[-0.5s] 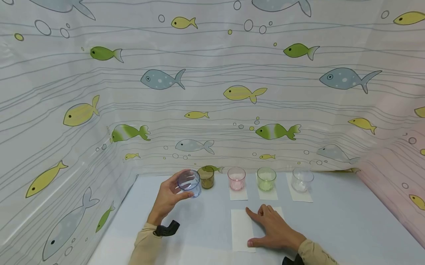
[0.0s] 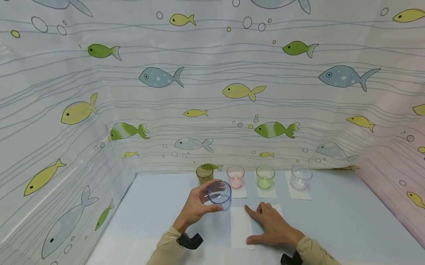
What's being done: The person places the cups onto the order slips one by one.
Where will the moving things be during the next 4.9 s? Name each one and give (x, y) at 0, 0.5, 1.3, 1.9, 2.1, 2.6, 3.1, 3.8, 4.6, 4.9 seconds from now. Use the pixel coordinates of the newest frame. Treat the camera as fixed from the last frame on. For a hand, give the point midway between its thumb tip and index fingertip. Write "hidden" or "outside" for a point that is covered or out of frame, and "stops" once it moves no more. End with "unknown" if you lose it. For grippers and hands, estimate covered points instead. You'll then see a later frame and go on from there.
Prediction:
blue glass cup: (220, 195) (239, 214) (242, 221) stops
left hand: (218, 195) (237, 214) (241, 221) (240, 222) (240, 222) (240, 223) (231, 214) (189, 182) (202, 171) (203, 171)
right hand: (242, 224) (243, 229) (244, 229) (245, 227) (247, 225) (268, 217) (277, 226) stops

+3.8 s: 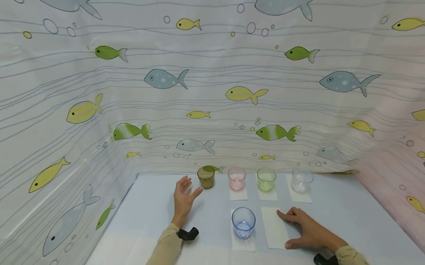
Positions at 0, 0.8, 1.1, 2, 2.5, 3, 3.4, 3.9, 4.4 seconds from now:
brown glass cup: (206, 177) (207, 177) (207, 177) (229, 171) (248, 177) (268, 187) (281, 202) (285, 214) (283, 221)
left hand: (190, 183) (203, 172) (204, 172) (226, 169) (246, 174) (267, 186) (279, 199) (286, 213) (284, 217)

